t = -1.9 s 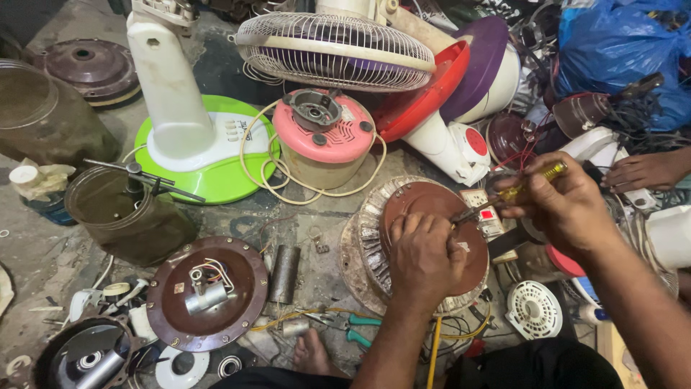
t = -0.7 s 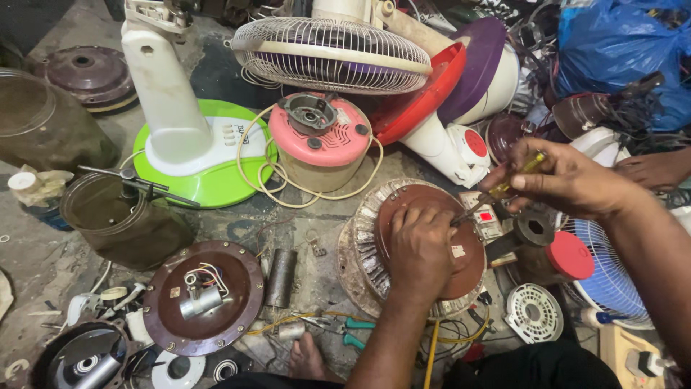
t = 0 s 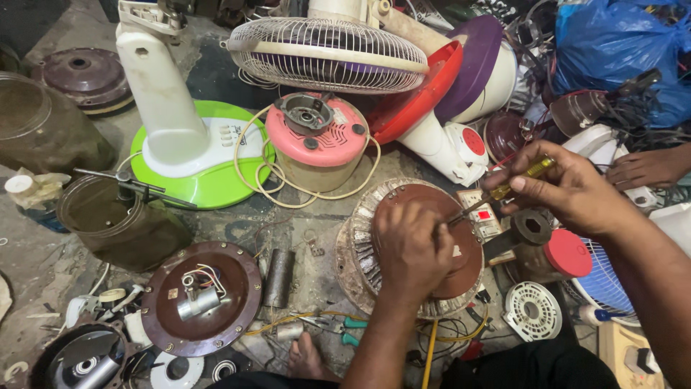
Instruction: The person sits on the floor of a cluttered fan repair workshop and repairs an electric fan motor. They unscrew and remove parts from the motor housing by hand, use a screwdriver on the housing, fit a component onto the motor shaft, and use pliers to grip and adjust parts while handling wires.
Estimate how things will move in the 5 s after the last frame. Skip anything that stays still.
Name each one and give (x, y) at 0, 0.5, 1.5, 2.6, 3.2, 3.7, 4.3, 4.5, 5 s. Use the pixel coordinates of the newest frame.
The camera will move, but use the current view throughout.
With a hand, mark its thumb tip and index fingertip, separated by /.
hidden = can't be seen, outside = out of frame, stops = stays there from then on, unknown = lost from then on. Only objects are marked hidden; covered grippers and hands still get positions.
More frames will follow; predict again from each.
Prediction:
small yellow-handled screwdriver: (505, 189) (540, 233) (439, 376) (473, 338) (488, 311) (494, 297) (473, 261) (467, 260) (460, 238)
metal capacitor clamp: (315, 249) (315, 249) (315, 249) (297, 239) (399, 243) (463, 301) (452, 266) (444, 257) (439, 239)
left hand: (443, 227)/(437, 222) (426, 236)/(420, 226) outside/(454, 388) (310, 250)/(306, 243) (377, 258)/(381, 250) (433, 307)/(439, 293) (437, 217)/(423, 208) (430, 217)/(419, 209) (424, 216)/(422, 202)
right hand: (518, 181)/(517, 174) (559, 238)/(564, 228) (451, 386)/(440, 372) (468, 344)/(458, 330) (459, 313)/(461, 284) (460, 314)/(455, 286) (446, 273)/(445, 258) (441, 266)/(438, 252) (434, 245)/(434, 229)

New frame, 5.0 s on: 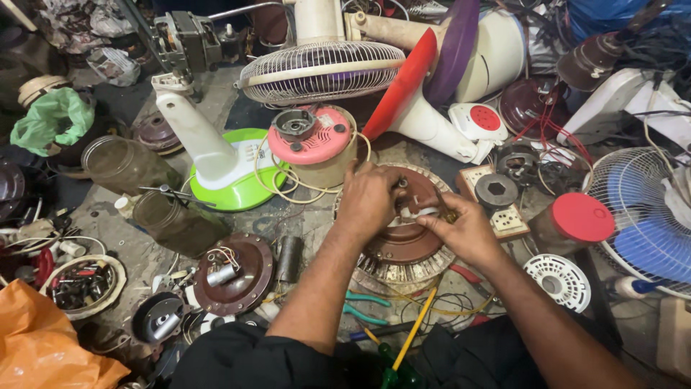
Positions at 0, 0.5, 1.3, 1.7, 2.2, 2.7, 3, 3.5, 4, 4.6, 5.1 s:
small yellow-handled screwdriver: (446, 212) (442, 207) (436, 196) (430, 200) (429, 201) hidden hidden hidden (433, 202) hidden hidden
metal capacitor clamp: (419, 214) (412, 211) (404, 199) (403, 199) (405, 198) (401, 199) (400, 201) (398, 198) stops
left hand: (401, 194)/(398, 182) (384, 181)/(390, 169) (394, 216)/(393, 195) (392, 216)/(387, 193) (396, 214)/(388, 202) (391, 214)/(383, 200) (389, 216)/(383, 204) (392, 214)/(385, 199) (394, 213)/(385, 195) (392, 211)/(386, 196) (393, 207)/(387, 195)
right hand: (420, 221)/(420, 206) (415, 218)/(420, 205) (410, 208)/(413, 192) (407, 207)/(409, 191) (408, 207)/(411, 189) (404, 208)/(411, 191) (405, 210)/(413, 195) (409, 208)/(413, 193) (404, 208)/(408, 189) (403, 206)/(424, 192) (407, 205)/(415, 207)

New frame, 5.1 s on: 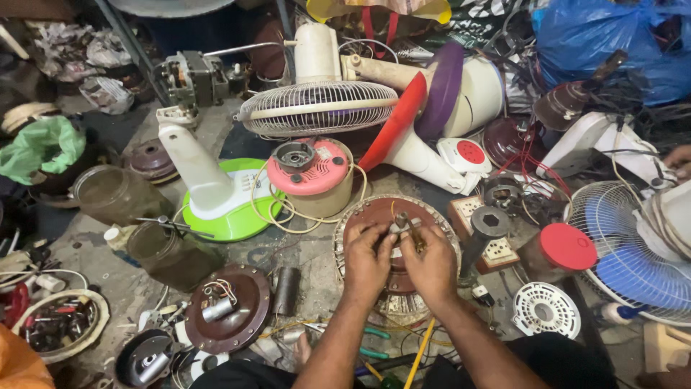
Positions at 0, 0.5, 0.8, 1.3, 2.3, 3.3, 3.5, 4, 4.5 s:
metal capacitor clamp: (402, 227) (413, 226) stops
left hand: (391, 238)/(385, 226) (392, 246)/(392, 214) (398, 250)/(394, 215) (393, 251)/(391, 213) (394, 252)/(390, 213) (410, 239)/(401, 222) stops
right hand: (405, 235)/(412, 237) (419, 233)/(426, 230) (416, 237)/(422, 235) (420, 234)/(422, 231) (421, 235)/(425, 233) (420, 239)/(424, 236) (425, 238)/(429, 236) (423, 238)/(427, 237) (423, 242)/(432, 241)

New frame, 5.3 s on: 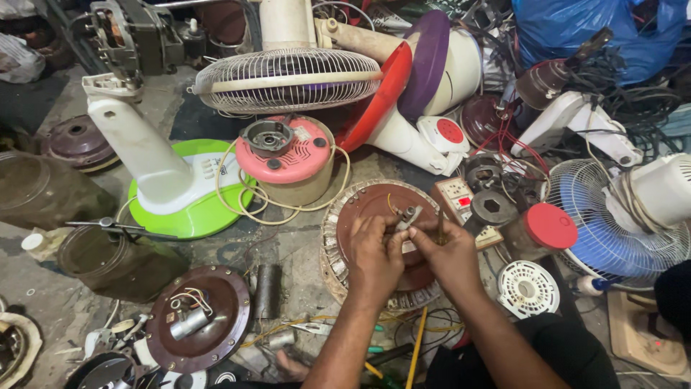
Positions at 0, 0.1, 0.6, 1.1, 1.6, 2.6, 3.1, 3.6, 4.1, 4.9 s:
small yellow-handled screwdriver: (441, 232) (439, 232) (442, 234) (439, 243) (448, 254) (436, 233) (433, 226) (434, 222) (437, 229) (429, 264)
metal capacitor clamp: (408, 219) (409, 220) (414, 222) (415, 225) (423, 233) (397, 232) (396, 232) (389, 229) (398, 226) (400, 225)
left hand: (401, 232)/(396, 223) (400, 232)/(397, 223) (401, 244)/(406, 230) (404, 250)/(406, 232) (409, 255)/(405, 241) (391, 247)/(383, 231) (397, 240)/(393, 203) (397, 233)/(386, 211) (397, 235)/(388, 211) (400, 237)/(392, 210)
right hand: (413, 231)/(415, 228) (414, 231)/(416, 229) (416, 233)/(418, 233) (412, 236)/(414, 235) (430, 246)/(427, 242) (408, 236)/(411, 216) (408, 232)/(409, 217) (406, 230)/(408, 215) (423, 237)/(423, 214) (427, 264)/(424, 252)

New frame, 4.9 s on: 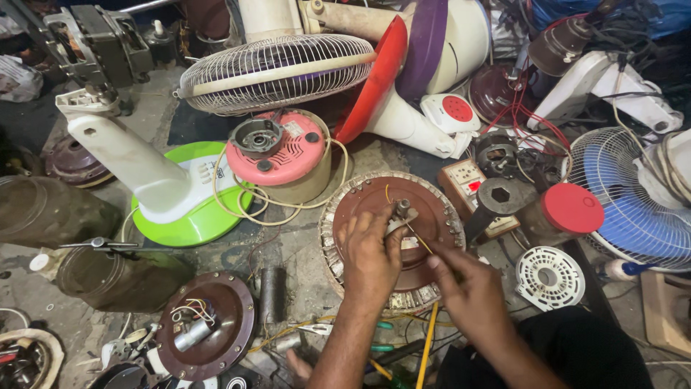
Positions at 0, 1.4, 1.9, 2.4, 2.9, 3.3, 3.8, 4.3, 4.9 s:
right hand: (434, 259)/(431, 245) (436, 243)/(429, 250) stops

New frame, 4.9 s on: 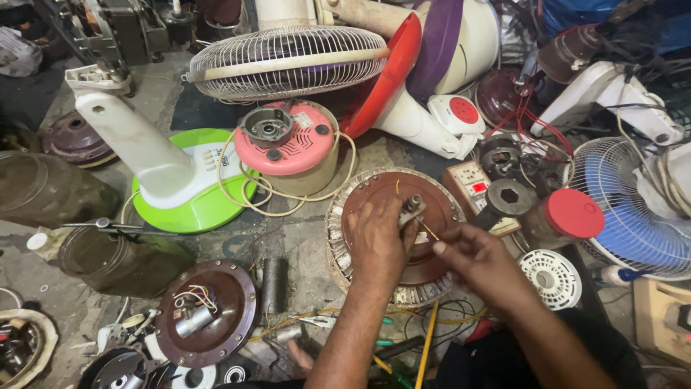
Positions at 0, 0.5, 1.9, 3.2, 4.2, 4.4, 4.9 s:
small yellow-handled screwdriver: (446, 247) (445, 242) (456, 236) (500, 317) hidden hidden hidden
silver cylindrical capacitor with wires: hidden hidden hidden hidden (434, 237) (433, 232) (437, 223)
left hand: (413, 225)/(402, 203) (413, 224)/(404, 203) (420, 222)/(414, 202) (353, 212)/(347, 187) (368, 230)/(372, 215) (378, 214)/(394, 185) (399, 219)/(402, 198)
right hand: (440, 242)/(438, 238) (439, 250)/(442, 240) (450, 245)/(450, 236) (634, 380)/(649, 378) (445, 250)/(456, 225) (445, 243)/(452, 219) (446, 239)/(462, 221)

